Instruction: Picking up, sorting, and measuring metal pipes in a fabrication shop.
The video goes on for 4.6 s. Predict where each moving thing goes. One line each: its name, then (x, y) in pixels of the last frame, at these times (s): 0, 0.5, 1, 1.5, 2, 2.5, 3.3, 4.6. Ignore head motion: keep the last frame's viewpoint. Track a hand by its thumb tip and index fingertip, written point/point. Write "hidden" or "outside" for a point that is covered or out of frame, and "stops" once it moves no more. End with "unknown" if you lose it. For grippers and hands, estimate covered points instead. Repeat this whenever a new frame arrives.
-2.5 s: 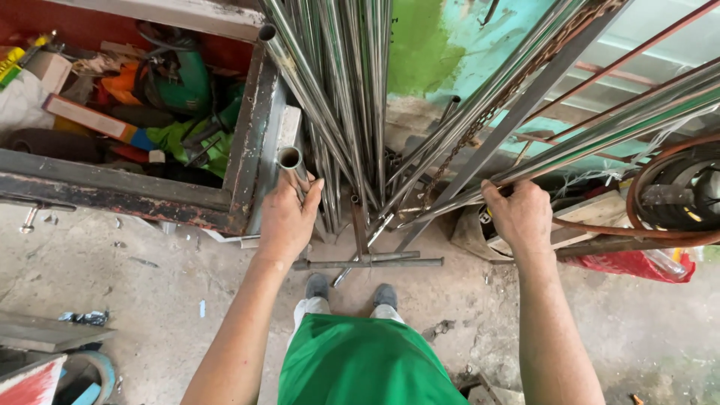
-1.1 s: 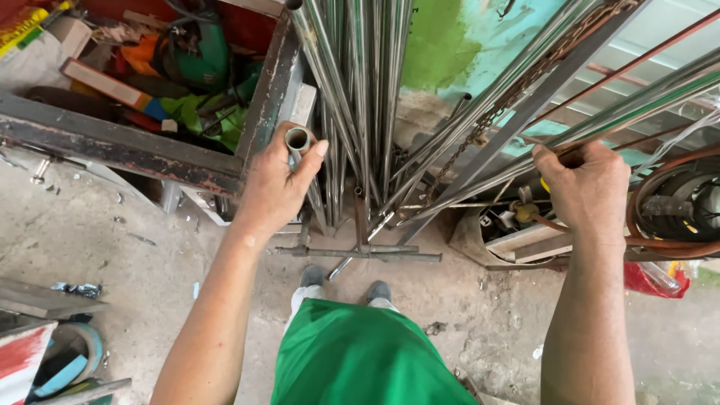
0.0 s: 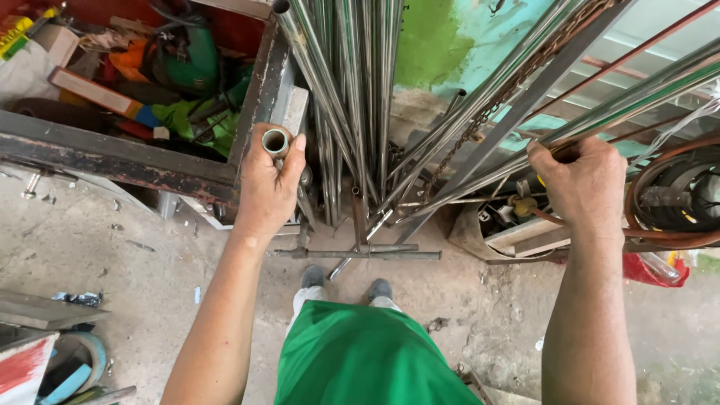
short steel pipe: (286, 166) (285, 163) (284, 164) (283, 160) (283, 157) (284, 158) (285, 157) (365, 114)
long shiny steel pipe: (574, 133) (579, 137) (634, 114) (575, 139) (563, 143) (565, 144) (587, 137) (632, 63)
left hand: (301, 141)/(288, 147) (306, 140)/(291, 152) (304, 132)/(288, 156) (303, 124)/(290, 148) (303, 125)/(289, 150) (304, 124)/(290, 148) (305, 124)/(292, 148) (394, 77)/(378, 93)
right hand: (535, 149)/(551, 152) (535, 151)/(551, 154) (531, 154)/(546, 156) (529, 155)/(545, 157) (530, 155)/(545, 158) (532, 156)/(547, 157) (531, 155)/(547, 159) (524, 125)/(540, 130)

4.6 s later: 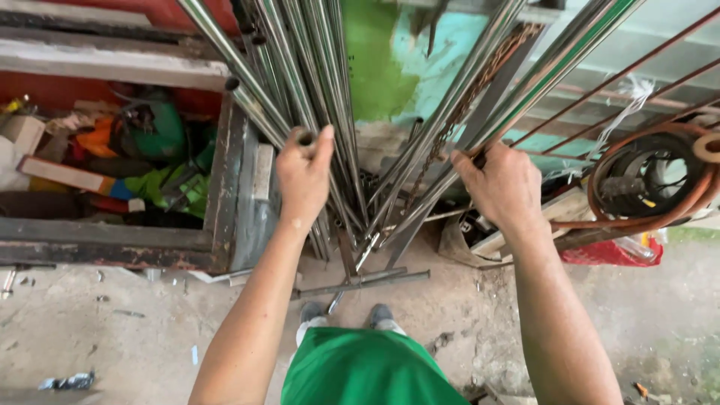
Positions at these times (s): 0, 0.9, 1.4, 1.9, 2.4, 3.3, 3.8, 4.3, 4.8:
short steel pipe: (309, 169) (261, 156) hidden hidden hidden hidden hidden hidden hidden
long shiny steel pipe: (512, 113) (370, 97) (319, 84) (270, 68) (270, 68) hidden hidden hidden hidden
long shiny steel pipe: (456, 96) (456, 96) (456, 96) (455, 105) (343, 97) hidden hidden hidden hidden
bundle of long steel pipes: (315, 101) (315, 101) (315, 101) (279, 78) (274, 84) (344, 54) (312, 85) (267, 74) (269, 69)
left hand: (329, 132)/(318, 147) (258, 116)/(218, 91) (245, 64)/(205, 35) (278, 42)/(247, 17) (273, 51)/(269, 27) (362, 47)/(299, 22) (328, 87)/(283, 67) (298, 100)/(266, 75) (291, 122)/(214, 85)
right hand: (456, 156)/(472, 156) (358, 113)/(380, 103) (331, 114)/(352, 105) (414, 111)/(440, 110) (321, 116)/(343, 105) (347, 121)/(366, 101) (330, 155)/(336, 124) (294, 166)/(323, 126) (295, 169)/(307, 98)

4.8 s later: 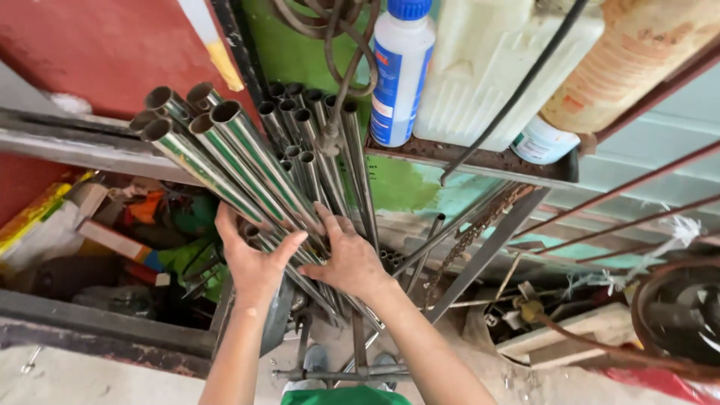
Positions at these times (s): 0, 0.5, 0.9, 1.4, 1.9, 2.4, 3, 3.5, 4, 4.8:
bundle of long steel pipes: (276, 208) (262, 214) (262, 214) (262, 214) (262, 214) (262, 214) (267, 211) (280, 210) (285, 203) (272, 210)
yellow and black tape measure: hidden (341, 293) (226, 289) (229, 285) (227, 282) (226, 281) (223, 282) (256, 279) (254, 279) (257, 274)
left hand: (302, 233)/(234, 196) (359, 304)/(325, 262) (249, 276)/(231, 268) (245, 272)/(232, 271) (246, 269)/(232, 268) (244, 266)/(232, 266) (239, 267)/(230, 267) (279, 268)/(247, 246) (281, 268)/(245, 243) (286, 266)/(245, 238)
right hand: (304, 271)/(323, 200) (353, 257)/(335, 260) (332, 229)/(334, 205) (338, 154)/(330, 102) (321, 167)/(317, 110) (284, 152)/(290, 105) (321, 210)/(323, 190) (321, 198)/(308, 200) (321, 192)/(304, 196) (313, 196)/(305, 201)

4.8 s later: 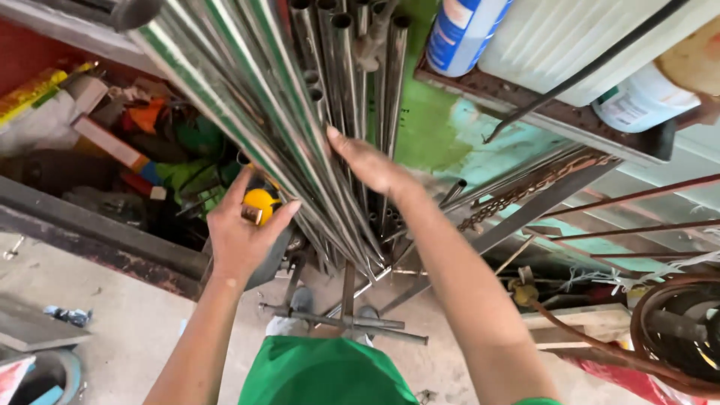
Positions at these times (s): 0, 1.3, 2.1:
medium-length steel pipe: (495, 183) (476, 181) (402, 175)
right hand: (333, 130)/(321, 136) (455, 176)/(465, 178) (385, 191)/(391, 186)

